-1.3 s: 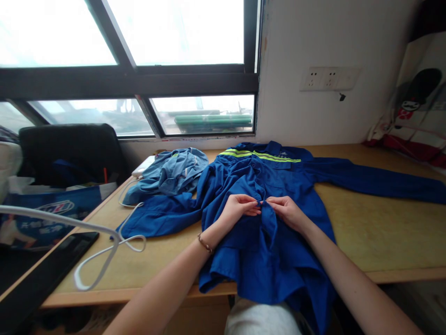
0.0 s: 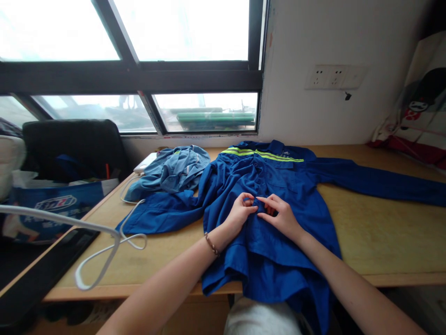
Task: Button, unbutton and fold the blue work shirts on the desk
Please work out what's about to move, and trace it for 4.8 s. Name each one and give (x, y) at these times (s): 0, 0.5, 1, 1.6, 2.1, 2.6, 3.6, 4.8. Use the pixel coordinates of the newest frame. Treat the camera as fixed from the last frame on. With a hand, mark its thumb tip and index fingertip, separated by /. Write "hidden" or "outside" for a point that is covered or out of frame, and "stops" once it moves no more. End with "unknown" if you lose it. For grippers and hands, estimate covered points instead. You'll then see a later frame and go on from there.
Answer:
dark blue work shirt with yellow reflective stripe: (262, 219) (262, 216) (261, 215) (265, 210) (264, 213) (265, 215) (263, 218) (262, 218)
left hand: (260, 209)/(253, 199) (259, 209)/(253, 198) (258, 201)/(256, 191) (254, 210)/(261, 204) (256, 205)/(256, 195) (260, 230)/(256, 228) (261, 212)/(258, 211) (262, 207)/(254, 205)
right hand: (260, 214)/(257, 199) (262, 207)/(259, 205) (264, 212)/(261, 206) (264, 233)/(251, 230) unknown

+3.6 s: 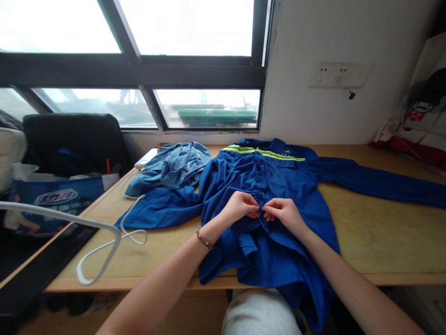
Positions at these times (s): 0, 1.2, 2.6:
left hand: (261, 209)/(259, 208) (262, 205)/(254, 202) (257, 218)/(255, 206)
right hand: (263, 208)/(263, 211) (263, 204)/(264, 206) (272, 222)/(273, 211)

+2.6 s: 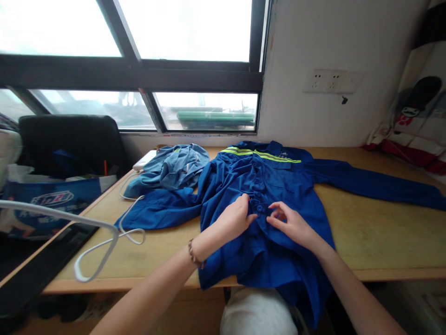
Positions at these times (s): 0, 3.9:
dark blue work shirt with yellow reflective stripe: (261, 214) (259, 224)
left hand: (255, 217)/(253, 206) (160, 166)/(166, 166)
right hand: (269, 220)/(270, 210) (292, 222)/(281, 208)

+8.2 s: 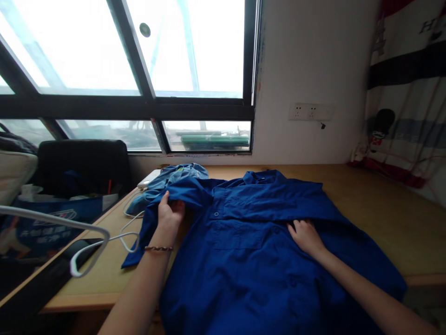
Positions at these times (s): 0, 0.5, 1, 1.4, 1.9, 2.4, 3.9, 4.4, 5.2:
dark blue work shirt with yellow reflective stripe: (265, 242) (273, 240) (278, 241) (277, 241) (277, 242) (273, 243) (270, 233) (270, 234) (273, 232)
left hand: (171, 191)/(174, 190) (268, 218)/(264, 198) (245, 197)/(244, 190) (217, 190)/(218, 191) (229, 192)/(225, 184) (237, 197)/(233, 190) (225, 190)/(210, 178) (216, 215)/(215, 219) (220, 176)/(218, 175)
right hand: (289, 225)/(293, 229) (291, 224)/(293, 227) (328, 196)/(335, 194) (334, 184)/(333, 184) (319, 201)/(321, 203) (314, 196)/(319, 190) (299, 186)/(314, 182) (310, 189)/(315, 189) (306, 177)/(310, 175)

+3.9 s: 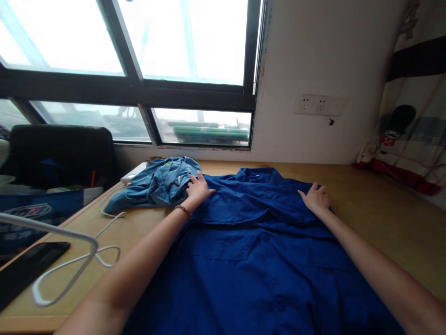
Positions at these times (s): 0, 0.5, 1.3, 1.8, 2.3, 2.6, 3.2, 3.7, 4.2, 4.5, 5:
dark blue work shirt with yellow reflective stripe: (265, 242) (265, 244) (268, 239) (275, 215) (278, 275) (275, 285) (262, 285) (265, 285) (266, 292) (271, 259) (272, 235)
left hand: (217, 190)/(200, 176) (204, 221)/(202, 225) (212, 174)/(210, 172) (202, 152)/(203, 150) (152, 304)/(173, 270) (171, 304)/(197, 285) (211, 237)/(204, 242) (201, 229)/(202, 224) outside (165, 294)/(193, 275) (174, 262)/(190, 242)
right hand: (300, 189)/(317, 184) (313, 192)/(317, 192) (309, 179)/(313, 176) (342, 157)/(343, 150) (401, 303)/(385, 268) (404, 330)/(383, 287) (336, 310)/(327, 263) (366, 275)/(352, 258) outside/(364, 325) (366, 324)/(346, 285) (345, 297)/(335, 256)

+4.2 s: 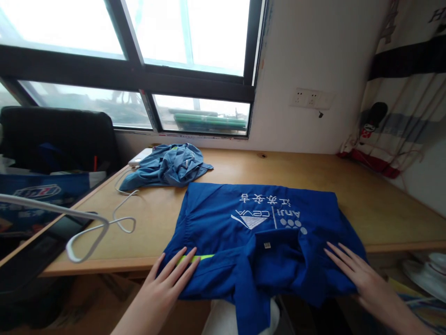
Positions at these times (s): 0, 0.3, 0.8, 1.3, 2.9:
dark blue work shirt with yellow reflective stripe: (265, 237) (268, 219) (269, 202) (269, 200) hidden
left hand: (180, 278)/(202, 262) (189, 241)/(210, 229) (193, 221)/(204, 208) (187, 254)/(190, 237) (187, 263)/(190, 247)
right hand: (360, 282)/(330, 254) (332, 256)/(321, 235) (320, 243)/(315, 218) (294, 219)/(290, 204) unknown

